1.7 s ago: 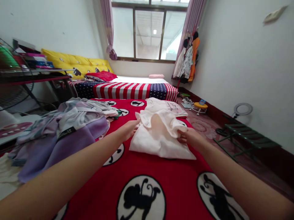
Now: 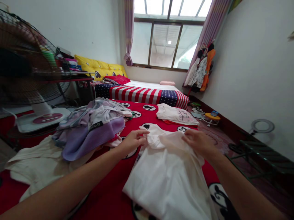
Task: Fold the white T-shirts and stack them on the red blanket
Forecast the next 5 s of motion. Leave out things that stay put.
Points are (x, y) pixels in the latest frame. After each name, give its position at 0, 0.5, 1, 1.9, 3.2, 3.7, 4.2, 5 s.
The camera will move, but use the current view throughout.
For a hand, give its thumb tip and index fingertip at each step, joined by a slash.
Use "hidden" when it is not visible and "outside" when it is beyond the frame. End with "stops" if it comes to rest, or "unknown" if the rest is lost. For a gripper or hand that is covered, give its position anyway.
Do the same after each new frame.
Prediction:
white T-shirt with blue print: (168, 171) (164, 170) (166, 168) (169, 167) (165, 173) (168, 171) (171, 181) (177, 167)
left hand: (151, 141)/(151, 134) (151, 135)/(151, 130) (152, 132)/(152, 129) (153, 133)/(153, 131) (146, 172)/(148, 170) (136, 196)/(143, 184) (145, 174)/(142, 170) (171, 142)/(173, 139)
right hand: (185, 139)/(184, 138) (155, 145)/(154, 141) (170, 126)/(174, 132) (185, 119)/(183, 115) (164, 138)/(164, 138) (182, 212)/outside (206, 170)/(205, 169) (211, 131)/(211, 129)

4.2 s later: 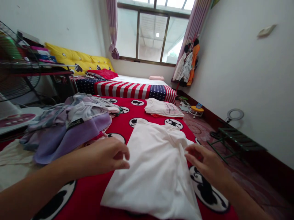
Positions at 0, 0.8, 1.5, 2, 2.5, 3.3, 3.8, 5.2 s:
white T-shirt with blue print: (154, 168) (161, 156) (160, 157) (156, 156) (156, 160) (154, 159) (151, 156) (154, 165)
left hand: (129, 165)/(127, 162) (157, 134)/(159, 130) (182, 136)/(176, 133) (168, 119)/(162, 117) (158, 125)/(160, 122) (179, 124)/(178, 118) (170, 117)/(171, 111) (150, 140)/(151, 132)
right hand: (186, 155)/(186, 154) (191, 120)/(191, 118) (181, 127)/(180, 125) (163, 143)/(165, 128) (176, 134)/(175, 137) (174, 143)/(172, 138) (175, 143)/(172, 145) (182, 160)/(183, 151)

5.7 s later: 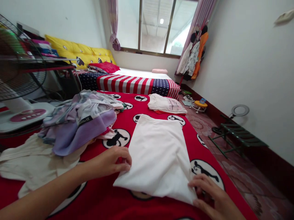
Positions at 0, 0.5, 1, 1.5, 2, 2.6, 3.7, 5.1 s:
white T-shirt with blue print: (158, 156) (158, 154) (158, 159) (158, 159) (157, 159) (173, 97) (162, 136) (161, 148)
left hand: (130, 168)/(130, 168) (123, 187)/(121, 179) (147, 170)/(146, 168) (157, 129)/(153, 121) (146, 122)/(143, 112) (143, 73)/(142, 63) (132, 142)/(139, 144) (131, 157)/(140, 161)
right hand: (196, 201)/(189, 189) (205, 198)/(211, 207) (186, 179)/(183, 175) (170, 131)/(175, 124) (176, 128)/(180, 123) (204, 82)/(209, 70) (201, 158)/(192, 151) (198, 178)/(189, 164)

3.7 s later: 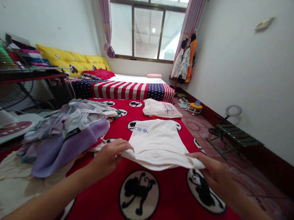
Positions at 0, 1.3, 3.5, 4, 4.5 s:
white T-shirt with blue print: (158, 144) (157, 157) (182, 127) (168, 114) (162, 109)
left hand: (124, 155)/(132, 156) (123, 172)/(134, 176) (138, 127)/(141, 122) stops
right hand: (199, 167)/(189, 160) (197, 191)/(187, 175) (188, 80)/(186, 89) unknown

